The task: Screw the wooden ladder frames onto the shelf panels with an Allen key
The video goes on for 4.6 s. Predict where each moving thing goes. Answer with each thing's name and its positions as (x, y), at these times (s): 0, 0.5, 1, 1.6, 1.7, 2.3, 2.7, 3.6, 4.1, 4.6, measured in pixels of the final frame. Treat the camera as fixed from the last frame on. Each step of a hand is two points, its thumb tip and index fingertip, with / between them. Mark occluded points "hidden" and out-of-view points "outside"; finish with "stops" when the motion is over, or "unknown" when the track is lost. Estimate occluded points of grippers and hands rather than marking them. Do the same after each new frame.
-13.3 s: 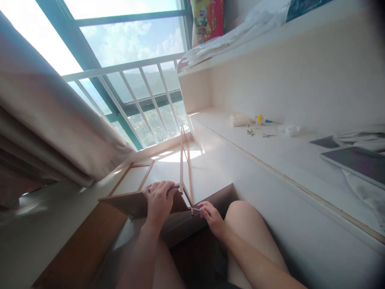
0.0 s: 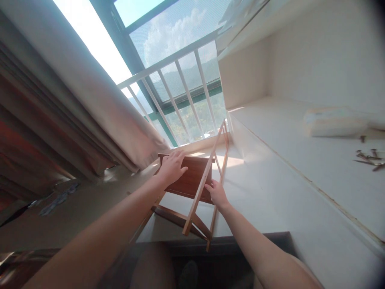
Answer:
wooden ladder frame: (211, 183) (211, 183) (211, 183) (214, 175) (214, 176) (216, 179) (215, 177) (206, 179) stops
wooden shelf panel: (186, 177) (187, 177) (191, 163) (193, 160) (193, 160) (190, 161) (188, 160) (178, 161) stops
left hand: (187, 167)/(189, 153) (203, 167)/(205, 162) (207, 158)/(208, 154) (208, 158)/(209, 154) (209, 158)/(209, 155) (211, 158)/(216, 145) stops
right hand: (205, 184)/(203, 180) (205, 185)/(203, 183) (205, 193)/(212, 180) (207, 195)/(214, 183) (208, 195)/(214, 183) (208, 197)/(211, 185) (205, 198)/(210, 185) (369, 151)/(359, 149) (356, 152)/(352, 151) (372, 158)/(373, 159)

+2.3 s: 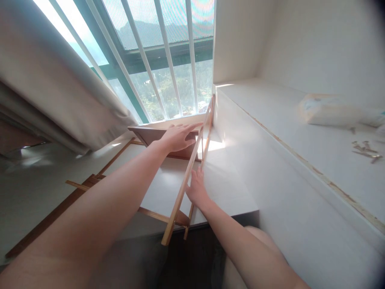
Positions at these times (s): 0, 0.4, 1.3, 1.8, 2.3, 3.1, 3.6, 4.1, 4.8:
wooden shelf panel: (167, 143) (164, 142) (150, 142) (151, 143) (150, 143) (153, 141) (154, 141) (154, 141) (157, 148)
small metal screw: (366, 150) (366, 150) (366, 150) (368, 150) (370, 150) (375, 147) outside (357, 117) (198, 206)
right hand: (186, 184)/(190, 172) (184, 187)/(189, 172) outside (363, 143)/(352, 142) (375, 150)/(369, 151) outside/(381, 153) outside (380, 122)/(355, 122) (207, 209)/(196, 208)

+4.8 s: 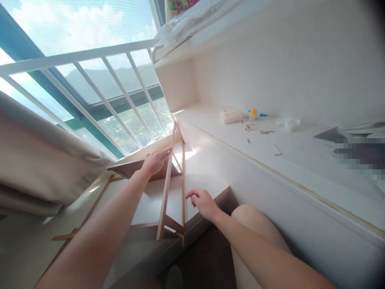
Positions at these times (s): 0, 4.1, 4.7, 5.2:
wooden shelf panel: (143, 169) hidden hidden (26, 172)
small metal screw: (186, 197) (167, 245) (165, 251) (167, 239)
right hand: (193, 197)/(185, 199) (166, 243)/(167, 251) (169, 249)/(164, 257) (172, 239)/(166, 245)

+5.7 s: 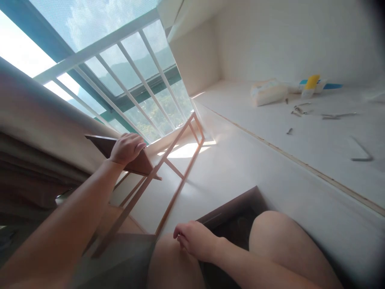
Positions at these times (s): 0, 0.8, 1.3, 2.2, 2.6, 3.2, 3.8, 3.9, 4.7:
wooden ladder frame: (170, 171) (170, 171) (170, 171) (170, 171) (170, 171) (170, 171) (174, 169) (174, 170) (176, 179)
wooden shelf panel: (120, 223) (120, 223) (120, 223) (120, 223) (120, 223) (120, 223) (120, 223) (120, 223) (117, 235)
wooden shelf panel: (125, 157) (152, 167) (155, 167) (156, 166) (157, 164) (158, 164) (159, 166) (159, 166) (157, 177)
left hand: (146, 144)/(141, 147) (155, 157)/(154, 161) (160, 157)/(159, 162) (160, 162)/(163, 163) (157, 162)/(162, 164) (161, 160)/(165, 161) (168, 161)/(166, 164) (167, 162)/(165, 165) (165, 176)/(160, 180)
right hand: (182, 238)/(175, 240) (181, 239)/(176, 241) (179, 240)/(176, 241) (180, 243)/(176, 243) (180, 244)/(176, 244) (180, 244)/(175, 245) (181, 245)/(176, 245) (181, 245)/(176, 245) (184, 234)/(180, 230)

